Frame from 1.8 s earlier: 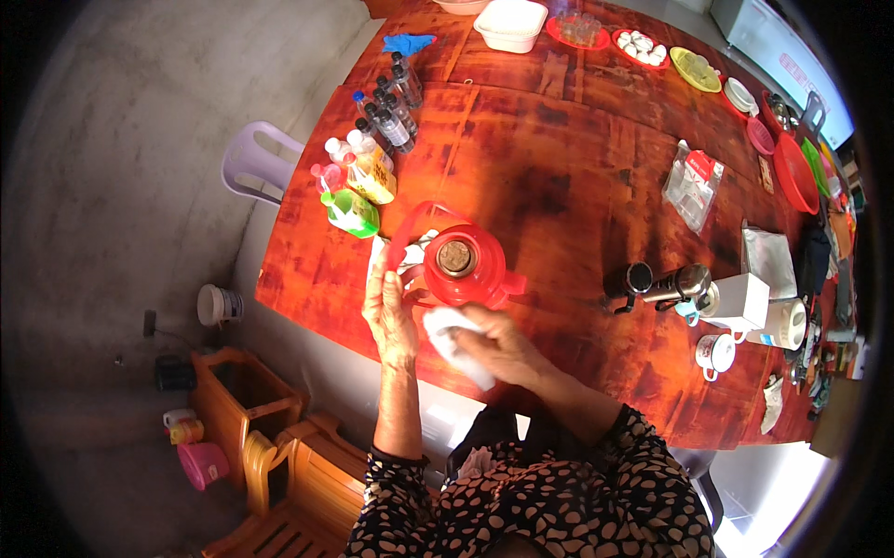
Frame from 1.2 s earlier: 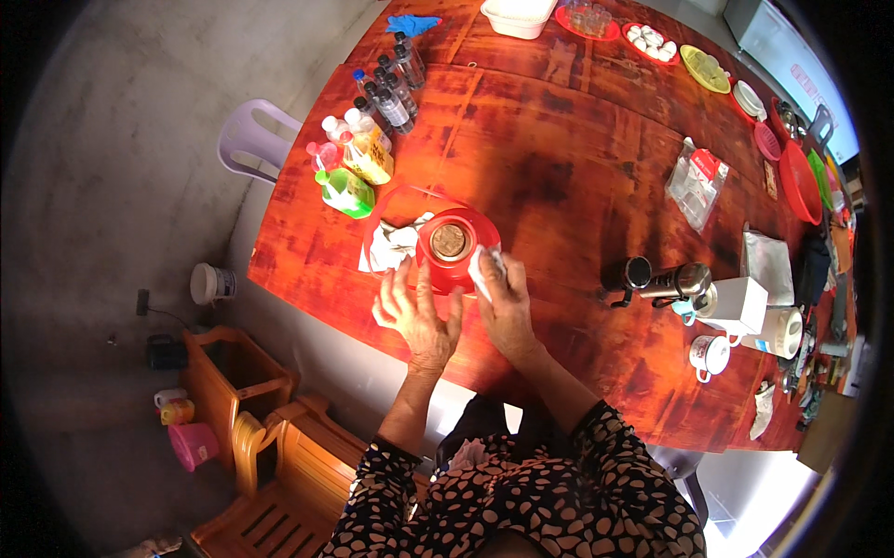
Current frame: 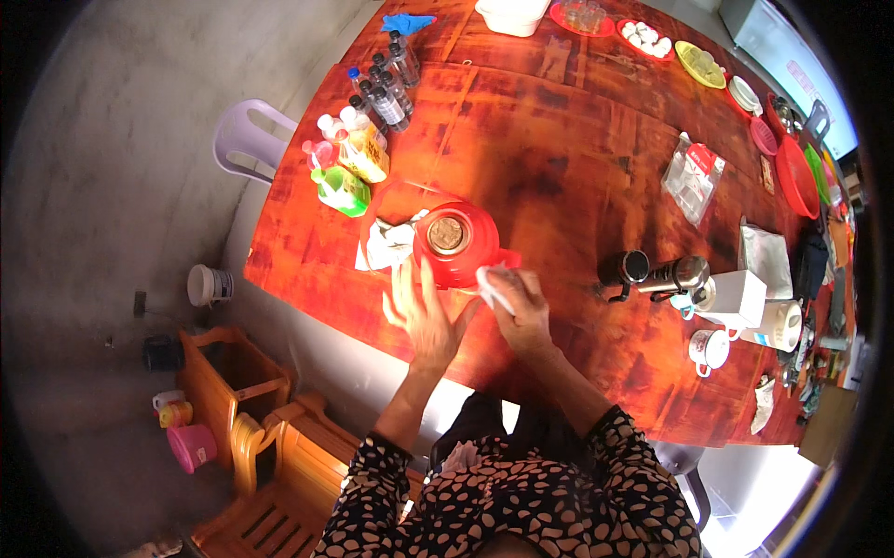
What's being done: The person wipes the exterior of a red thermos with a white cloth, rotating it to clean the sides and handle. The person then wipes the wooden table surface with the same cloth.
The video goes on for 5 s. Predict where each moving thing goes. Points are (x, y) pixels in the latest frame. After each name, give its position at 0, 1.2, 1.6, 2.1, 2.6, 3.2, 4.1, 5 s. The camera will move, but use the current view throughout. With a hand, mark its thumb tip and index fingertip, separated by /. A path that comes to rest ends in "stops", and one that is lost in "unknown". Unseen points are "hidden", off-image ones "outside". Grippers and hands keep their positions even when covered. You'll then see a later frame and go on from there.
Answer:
small white cloth: (490, 286) (469, 281) (480, 286) (469, 272) (485, 276) (491, 265) (516, 265) (527, 268)
left hand: (479, 299)/(423, 262) (436, 265)/(417, 229) (456, 268)/(418, 216) (473, 288)/(421, 217) (475, 274)/(417, 213) (465, 273)/(409, 207) (469, 274)/(420, 209) (478, 285)/(429, 234)
right hand: (497, 288)/(494, 269) (465, 291)/(463, 279) (466, 290)/(466, 280) (468, 278)/(458, 272) (471, 272)/(470, 277) (488, 261)/(489, 265) (516, 263)/(514, 263) (524, 266)/(520, 266)

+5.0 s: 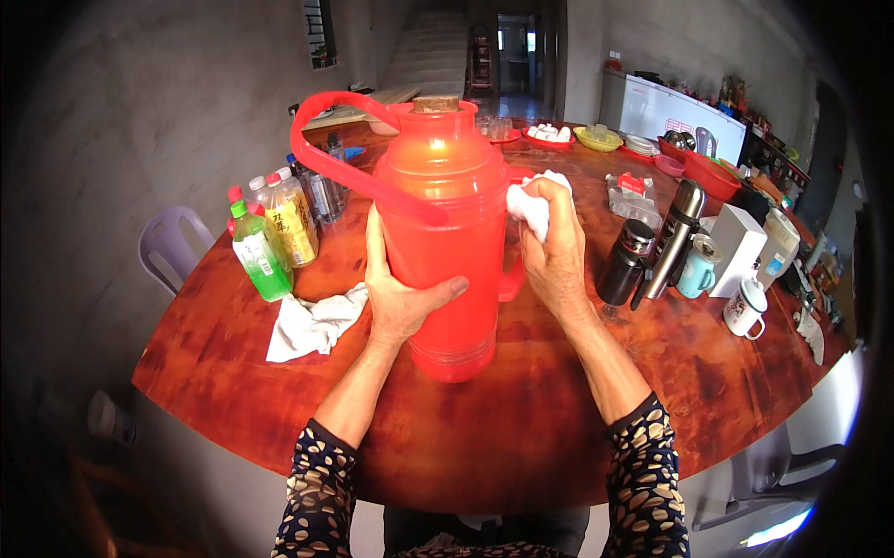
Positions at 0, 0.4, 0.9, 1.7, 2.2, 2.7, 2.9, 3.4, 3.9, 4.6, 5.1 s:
small white cloth: (532, 204) (509, 227) (467, 276) (399, 253) (439, 328) (500, 309) (496, 340) (484, 289) (533, 197) (530, 284) (525, 259)
left hand: (465, 280)/(384, 195) (434, 270)/(384, 199) (425, 267)/(383, 202) (331, 245)/(399, 213) (373, 266)/(391, 203) (454, 289)/(390, 200) (452, 286)/(396, 202) (441, 286)/(390, 211) (474, 287)/(369, 205) stops
right hand: (524, 219)/(523, 190) (480, 255)/(504, 206) (468, 304)/(442, 290) (396, 283)/(384, 259) (443, 344)/(428, 327) (497, 330)/(513, 291) (496, 360)/(504, 322) (479, 298)/(497, 261) (528, 183)/(543, 148) (522, 267)/(537, 235) (515, 250)/(528, 229)

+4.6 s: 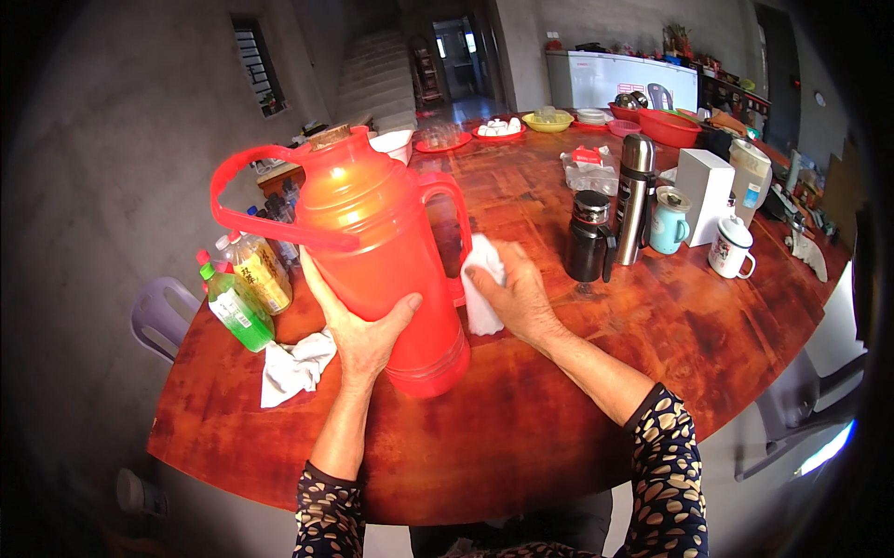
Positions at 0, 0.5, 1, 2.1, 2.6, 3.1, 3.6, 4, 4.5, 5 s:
red thermos with cork stopper: (384, 258) (381, 260) (378, 261) (363, 274) (365, 269) (367, 265) (365, 265) (368, 267) stops
small white cloth: (482, 283) (472, 259) (470, 299) (454, 251) (450, 335) (433, 261) (444, 257) (454, 252) (471, 245) (396, 212)
left hand: (414, 295)/(308, 245) (418, 301)/(309, 249) (404, 302)/(302, 248) (360, 304)/(289, 258) unknown
right hand: (469, 268)/(479, 233) (459, 253)/(469, 229) (451, 293)/(460, 281) (463, 227)/(463, 209) (447, 311)/(442, 310) (427, 229)/(408, 223) (378, 266)/(363, 269) (414, 285)/(400, 288) (475, 224)/(461, 189) (394, 203)/(379, 174)

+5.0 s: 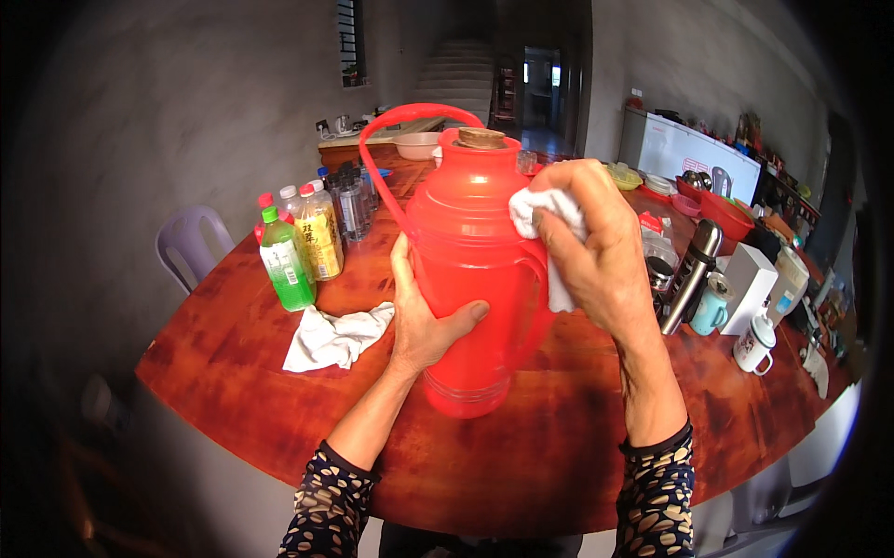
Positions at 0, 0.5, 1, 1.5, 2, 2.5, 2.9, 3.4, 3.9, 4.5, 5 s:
red thermos with cork stopper: (472, 272) (466, 307) (465, 291) (474, 242) (484, 263) (489, 261) (478, 281) stops
small white cloth: (545, 227) (433, 221) (470, 241) (446, 290) (449, 284) (450, 279) (430, 271) (433, 312) (431, 294) (429, 344) (436, 343)
left hand: (486, 305)/(415, 226) (492, 299)/(418, 220) (433, 277)/(420, 222) (475, 305)/(435, 259) (451, 288)/(431, 250) (457, 292)/(421, 262) (430, 275)/(409, 243) (428, 337)/(414, 291) (423, 303)/(429, 263) (415, 363)/(422, 338) (430, 356)/(426, 335)
right hand: (543, 218)/(542, 188) (447, 255)/(425, 230) (474, 287)/(462, 255) (464, 326)/(445, 300) (540, 268)/(560, 221) (547, 273)/(560, 225) (552, 269)/(565, 224) (552, 266)/(568, 220) stops

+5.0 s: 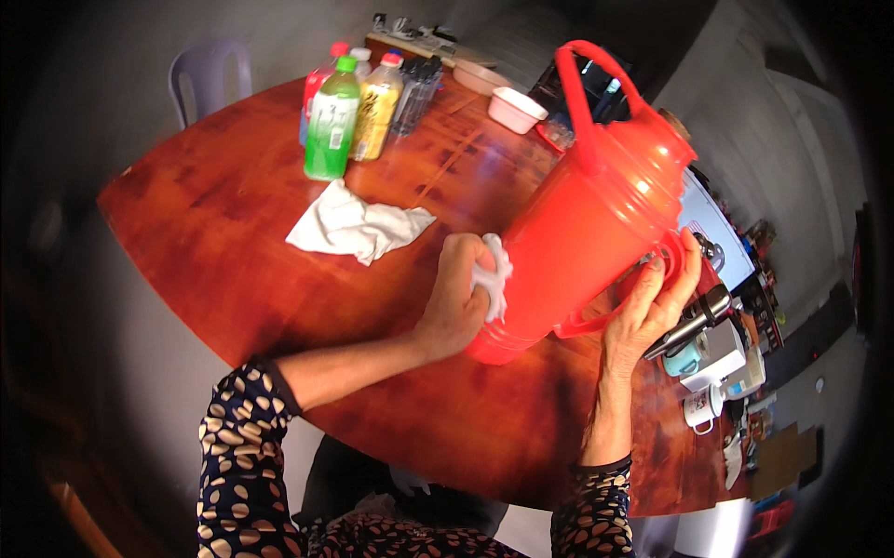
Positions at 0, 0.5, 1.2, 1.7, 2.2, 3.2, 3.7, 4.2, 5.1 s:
red thermos with cork stopper: (580, 237) (612, 219) (604, 274) (618, 256) (608, 283) (670, 247) (609, 225) (604, 223) (630, 230)
small white cloth: (493, 276) (614, 240) (662, 211) (665, 190) (680, 219) (672, 304) (664, 197) (674, 186) (630, 232)
left hand: (477, 286)/(490, 263) (592, 258)/(626, 240) (651, 202)/(679, 180) (648, 189)/(682, 178) (667, 219)/(690, 217) (655, 340)/(646, 244) (641, 276)/(638, 265) (642, 271)/(636, 266) (653, 255)/(641, 268)
right hand: (661, 259)/(688, 234) (652, 259)/(676, 231) (637, 258)/(676, 233) (630, 257)/(669, 231) (623, 255)/(670, 235) (662, 309)/(694, 284) (671, 185)/(663, 168) (669, 192)/(676, 174) (631, 230)/(643, 216)

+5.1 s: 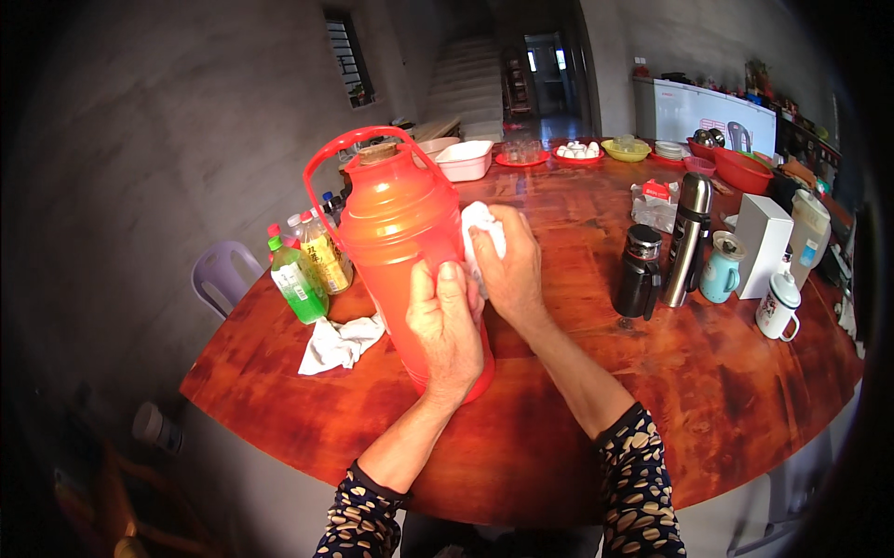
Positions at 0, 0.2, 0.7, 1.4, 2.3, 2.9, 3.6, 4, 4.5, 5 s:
red thermos with cork stopper: (408, 258) (415, 254) (385, 274) (393, 280) (389, 276) (404, 279) (394, 280) (399, 280) stops
small white cloth: (481, 234) (458, 253) (403, 276) (439, 229) (377, 282) (476, 259) (431, 313) (422, 362) (450, 335) (470, 294)
left hand: (442, 260)/(464, 271) (399, 262)/(432, 284) (307, 276)/(349, 298) (323, 271)/(356, 306) (320, 288)/(354, 304) (330, 297)/(349, 299) (354, 297)/(352, 276) (354, 296)/(349, 271) (342, 290)/(344, 280) (344, 287)/(338, 277)
right hand: (478, 232)/(486, 210) (456, 255)/(464, 221) (402, 290)/(401, 259) (431, 221)/(431, 197) (385, 287)/(376, 267) (471, 252)/(481, 233) (425, 317)/(419, 305) (429, 371)/(417, 369) (452, 338)/(452, 312) (468, 290)/(468, 281)

